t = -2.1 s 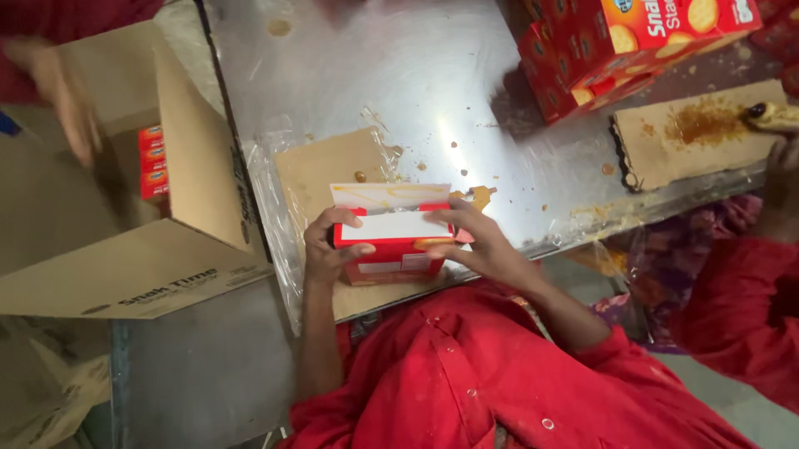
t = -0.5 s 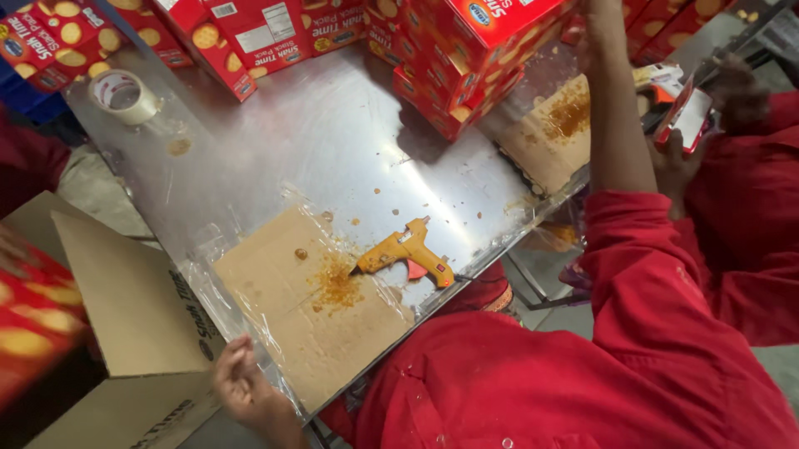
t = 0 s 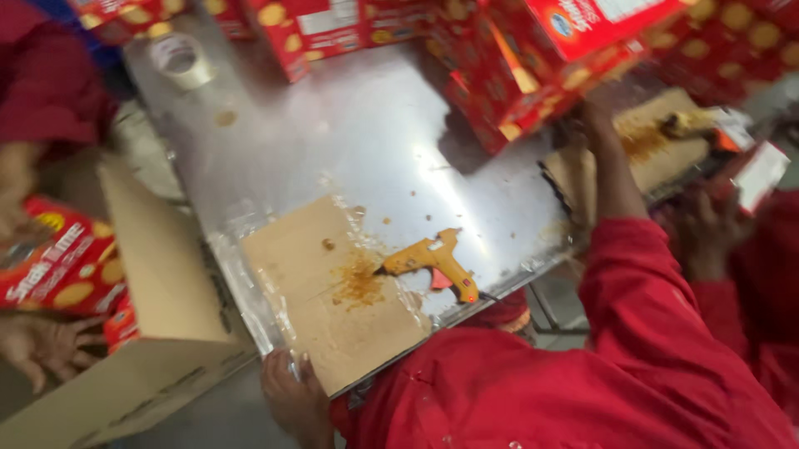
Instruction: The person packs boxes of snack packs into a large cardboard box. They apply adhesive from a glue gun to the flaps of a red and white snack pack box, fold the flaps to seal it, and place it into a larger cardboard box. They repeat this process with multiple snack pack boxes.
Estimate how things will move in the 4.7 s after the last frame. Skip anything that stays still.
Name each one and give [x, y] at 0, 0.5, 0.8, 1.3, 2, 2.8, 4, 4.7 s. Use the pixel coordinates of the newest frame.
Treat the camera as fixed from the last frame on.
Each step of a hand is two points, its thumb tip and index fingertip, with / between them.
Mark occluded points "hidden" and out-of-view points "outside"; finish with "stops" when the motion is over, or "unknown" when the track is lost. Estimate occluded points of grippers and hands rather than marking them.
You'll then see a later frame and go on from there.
red snack pack box: [593, 27] [454, 35] [270, 46] [153, 29] [153, 29] hidden hidden hidden
stack of red snack boxes: [524, 87] [411, 124] [275, 139] [222, 207] stops
red snack pack box: hidden hidden hidden [518, 7] [475, 173] [390, 320] [392, 336] [304, 358]
left hand: [306, 357]/[282, 353] [316, 364]/[299, 358] [313, 361]/[298, 356] [312, 351]/[307, 353] [341, 295]/[332, 275] [378, 367]/[310, 310] [382, 348]/[355, 328] [296, 351]/[259, 351]
right hand: [573, 85]/[560, 91] [478, 131]/[473, 132] [368, 151]/[365, 151] outside [499, 94]/[509, 90] [430, 344]/[457, 264] [408, 357]/[376, 330] [450, 277]/[449, 262]

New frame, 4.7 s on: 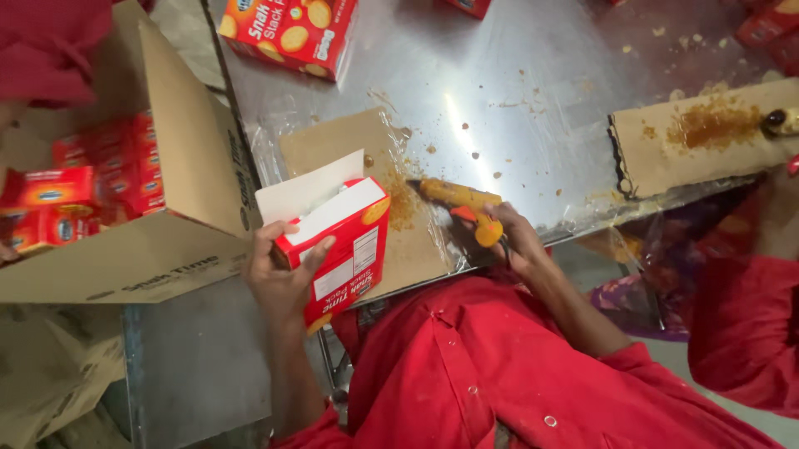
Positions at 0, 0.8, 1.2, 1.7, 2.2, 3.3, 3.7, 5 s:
yellow glue gun: [464, 203] [485, 182] [485, 172] [506, 177] [478, 182] [489, 174] stops
red snack pack box: [335, 247] [377, 221] [380, 221] [385, 220] [370, 226] [420, 223] [408, 228] [287, 2]
left hand: [329, 238]/[293, 230] [387, 206]/[353, 182] [411, 214]/[382, 189] [400, 210]/[368, 184] [364, 223]/[334, 202] [387, 233]/[343, 185] [376, 242]/[317, 193] outside
right hand: [485, 211]/[485, 199] [467, 224]/[464, 205] [467, 213]/[467, 196] [489, 205]/[492, 195] [480, 195]/[488, 192] [439, 242]/[432, 216] [435, 243]/[425, 220] [585, 190]/[583, 187]

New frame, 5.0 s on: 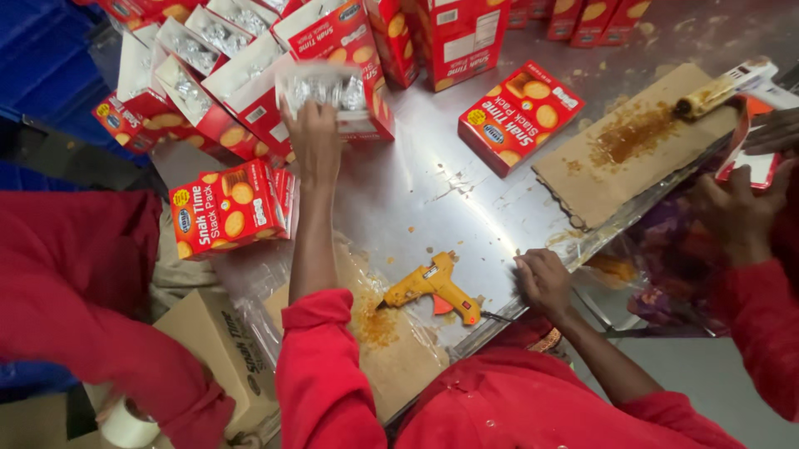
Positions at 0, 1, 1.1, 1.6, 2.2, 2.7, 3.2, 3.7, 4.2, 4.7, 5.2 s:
yellow glue gun: [431, 282] [431, 282] [431, 282] [431, 282] [431, 282] [428, 307] [427, 311] [424, 331] [424, 313] [437, 308] [427, 332]
red snack pack box: [337, 102] [398, 370] [409, 352] [410, 342] [412, 342] [353, 384] [358, 377] [376, 369] [379, 362] [372, 368] [398, 346]
left hand: [333, 122]/[332, 103] [362, 442]/[307, 409] [364, 429]/[342, 394] [353, 379]/[353, 380] [387, 402]/[357, 388] [319, 438]/[288, 436] [309, 405]/[284, 410] [368, 400]/[333, 396] [364, 397]/[329, 395] [331, 420]/[304, 413] [351, 406]/[322, 400]
right hand: [520, 262]/[519, 258] [421, 405]/[419, 329] [428, 398]/[428, 337] [423, 348]/[412, 341] [408, 405]/[371, 387] [455, 335]/[444, 290] [442, 326]/[422, 317] [433, 364]/[427, 339] [430, 345]/[431, 326] [457, 305]/[453, 281] [394, 372]/[398, 344]

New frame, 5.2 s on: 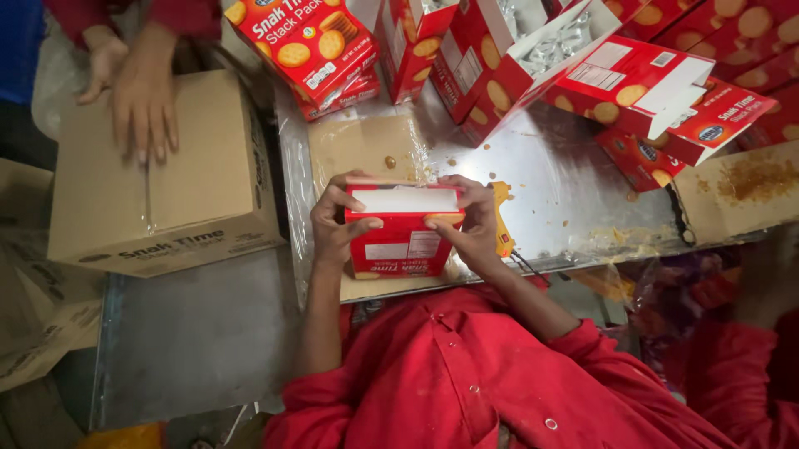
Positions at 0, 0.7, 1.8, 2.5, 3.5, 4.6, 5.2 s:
yellow glue gun: [499, 215] [499, 215] [499, 215] [499, 215] [499, 215] [499, 215] [472, 193]
red snack pack box: [402, 231] [416, 221] [333, 15] stops
red snack pack box: [412, 45] [412, 45] [412, 45] [426, 3] [437, 163] [435, 173] [381, 214]
left hand: [380, 223]/[355, 203] [395, 233]/[396, 186] [441, 20]/[431, 2] [402, 118]/[398, 93] [421, 246]/[384, 179] [396, 209]/[375, 193] [358, 242]/[324, 227]
right hand: [425, 225]/[449, 200] [432, 237]/[434, 212] [642, 185]/[727, 144] [420, 47]/[462, 7] [472, 244]/[505, 177] [439, 238]/[430, 209] [488, 210]/[492, 185]

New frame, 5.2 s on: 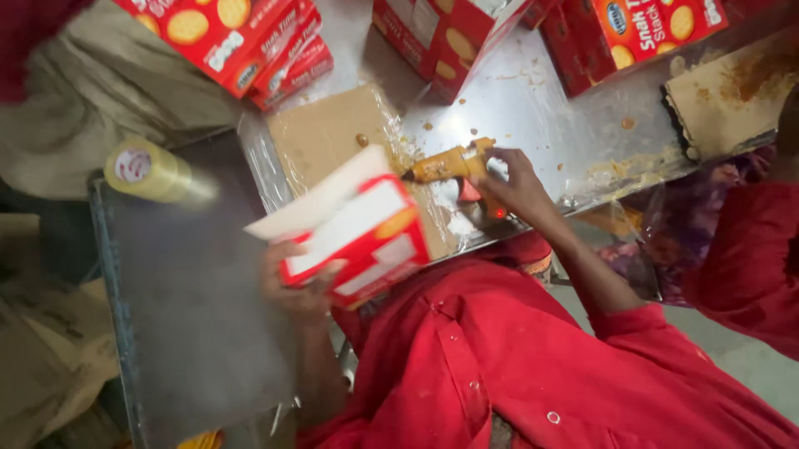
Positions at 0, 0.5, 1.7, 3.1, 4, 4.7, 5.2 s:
yellow glue gun: [459, 168] [450, 167] [482, 156] hidden [465, 171] stops
red snack pack box: [356, 237] [327, 229] [364, 220] [384, 212] [360, 103] [285, 63] [285, 63]
red snack pack box: [472, 44] [472, 44] [472, 44] [472, 44] [472, 44] outside [553, 122]
left hand: [344, 257]/[304, 247] [320, 198]/[282, 196] [388, 201]/[349, 186] [365, 206]/[314, 187] [330, 138]/[340, 107] [520, 25]/[503, 6] [542, 145]/[519, 132]
right hand: [480, 185]/[480, 155] [468, 175]/[441, 170] [475, 191]/[478, 180] [421, 199]/[450, 168] [511, 193]/[516, 169] [526, 187]/[525, 178] [522, 186]/[537, 147]

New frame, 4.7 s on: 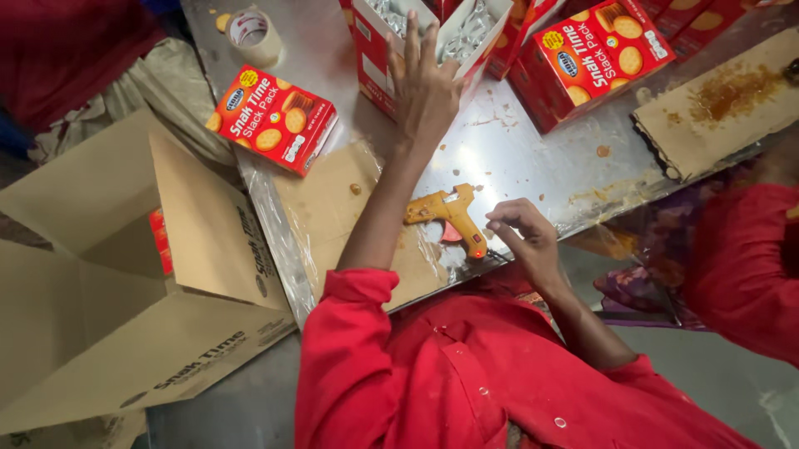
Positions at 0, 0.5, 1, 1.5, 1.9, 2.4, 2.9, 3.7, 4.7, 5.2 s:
yellow glue gun: [447, 212] [447, 212] [447, 212] [447, 212] [447, 212] [447, 212] [447, 212] [440, 195] [432, 202] [442, 209]
red snack pack box: [462, 56] [484, 182] [381, 261] [395, 267] [385, 279] [368, 269] [366, 256] [308, 285] [349, 276] [327, 279]
left hand: [471, 84]/[453, 70] [476, 204]/[458, 193] [354, 270]/[361, 230] [372, 214]/[373, 219] [375, 289]/[362, 283] [352, 267]/[335, 264] [377, 272]/[345, 256] [295, 253]/[268, 259] [385, 246]/[348, 238] [331, 258]/[297, 252]
right hand: [497, 226]/[494, 218] [489, 227]/[501, 189] [444, 268]/[469, 213] [439, 203]/[452, 165] [442, 264]/[453, 245] [405, 279]/[390, 259] [399, 273]/[377, 250] [453, 256]/[427, 216] [433, 247]/[434, 220] [450, 213]/[447, 220]

